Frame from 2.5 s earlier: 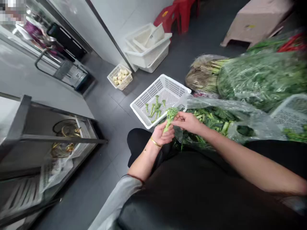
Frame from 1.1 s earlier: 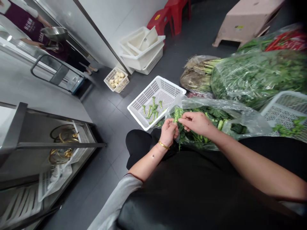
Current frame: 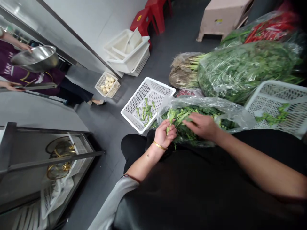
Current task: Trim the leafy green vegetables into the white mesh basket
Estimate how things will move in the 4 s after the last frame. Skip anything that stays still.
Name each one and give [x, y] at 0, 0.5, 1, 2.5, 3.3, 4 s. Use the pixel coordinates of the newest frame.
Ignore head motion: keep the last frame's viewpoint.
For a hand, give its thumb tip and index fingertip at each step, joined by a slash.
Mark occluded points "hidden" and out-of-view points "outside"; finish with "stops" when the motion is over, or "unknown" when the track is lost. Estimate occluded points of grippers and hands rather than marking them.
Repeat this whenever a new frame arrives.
green vegetable stalk: hidden hidden [178, 128] [150, 122] [159, 125] [159, 127]
left hand: [172, 123]/[171, 122] [154, 111]/[154, 109] [175, 126]/[176, 128] [147, 122]/[154, 128] [158, 124]/[164, 136] [156, 124]/[162, 132]
right hand: [187, 121]/[193, 126] [218, 115]/[219, 116] [187, 122]/[183, 119] [163, 148]/[166, 146] [160, 128]/[167, 131] [160, 137]/[165, 139]

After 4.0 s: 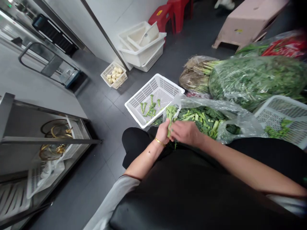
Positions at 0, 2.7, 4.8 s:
green vegetable stalk: hidden [187, 122] [155, 113]
right hand: [170, 128]/[174, 131] [193, 111]/[194, 112] [167, 131]/[167, 129]

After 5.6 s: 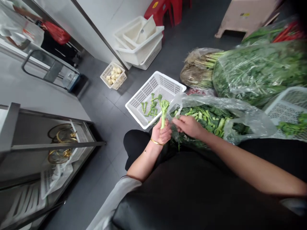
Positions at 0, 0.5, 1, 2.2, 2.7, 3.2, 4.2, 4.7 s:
green vegetable stalk: [164, 113] [161, 114] [146, 106] hidden hidden hidden hidden hidden
green vegetable stalk: hidden hidden hidden [174, 125] [173, 123] [168, 119] [167, 124] [163, 122]
left hand: [162, 118]/[166, 124] [159, 118]/[160, 125] [147, 105]/[150, 107] [170, 122]/[178, 130] [176, 132]/[175, 122] [167, 124]/[165, 118] [164, 124]/[169, 133] [160, 122]/[165, 128]
right hand: [173, 121]/[175, 127] [167, 118]/[168, 123] [171, 127]/[170, 122] [172, 124]/[179, 132] [174, 119]/[178, 123] [168, 126]/[170, 128] [166, 128]/[172, 133] [171, 134]/[171, 132]

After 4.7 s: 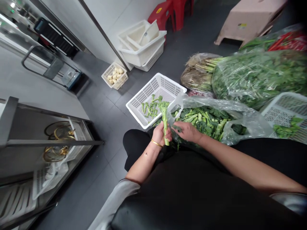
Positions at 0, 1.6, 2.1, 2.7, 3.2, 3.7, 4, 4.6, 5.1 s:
thick green vegetable stalk: hidden [172, 130] [173, 135] [165, 125] [174, 129] [172, 121] [169, 127] [165, 130] [171, 132]
left hand: [162, 120]/[168, 126] [175, 127]/[173, 129] [185, 136]/[184, 138] [166, 120]/[169, 121] [171, 122]/[172, 126] unknown
right hand: [173, 133]/[172, 131] [170, 130]/[174, 133] [174, 131]/[176, 131] [177, 136]/[174, 135] [175, 120]/[178, 123] [171, 120]/[177, 123] [176, 124]/[179, 127] [180, 121]/[185, 126] [185, 124]/[184, 124]

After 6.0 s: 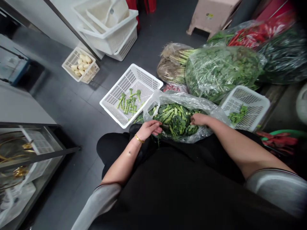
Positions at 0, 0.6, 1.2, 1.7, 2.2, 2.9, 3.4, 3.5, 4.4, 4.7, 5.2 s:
bunch of leafy green stalks: hidden hidden [182, 126] [160, 112] [146, 124] [135, 115] [130, 125] [122, 122] [97, 131] [123, 131] [122, 131]
left hand: [161, 123]/[163, 125] [157, 123]/[156, 126] [153, 124]/[152, 127] [163, 127]/[163, 120] [148, 138]/[155, 132] [140, 130]/[139, 123] [138, 140]/[140, 132] [130, 133]/[132, 127] [109, 142]/[112, 135] [135, 153]/[136, 144] [119, 148]/[125, 139]
right hand: [191, 124]/[192, 123] [194, 125]/[193, 126] [192, 126]/[192, 123] [156, 136]/[161, 130] [149, 134]/[158, 133] [159, 104]/[157, 104] [144, 112]/[146, 109] [138, 128]/[140, 125] [146, 143]/[150, 146] [139, 119]/[147, 125] [136, 119]/[136, 127]

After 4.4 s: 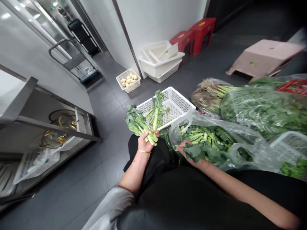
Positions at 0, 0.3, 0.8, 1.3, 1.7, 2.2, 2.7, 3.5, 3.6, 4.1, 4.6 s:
bunch of leafy green stalks: [145, 121] [164, 129] [165, 128] [153, 125] [161, 128] [169, 131] [164, 132] [163, 128] [163, 130] [172, 134] [175, 136]
left hand: [152, 133]/[153, 129] [173, 148]/[173, 143] [160, 140]/[163, 136] [154, 139]/[158, 133] [165, 144]/[169, 139] [177, 151]/[177, 146] [159, 143]/[165, 143] [161, 140]/[166, 138] [162, 142]/[167, 139] [178, 156]/[180, 155] [183, 157]/[185, 156]
right hand: [176, 150]/[178, 154] [181, 123]/[184, 132] [182, 120]/[176, 129] [174, 152]/[175, 151] [176, 131]/[180, 136] [185, 120]/[187, 126] [182, 122]/[180, 129] [180, 138]/[181, 143] [180, 138]/[181, 141] [195, 124]/[195, 128] [201, 123]/[204, 131]

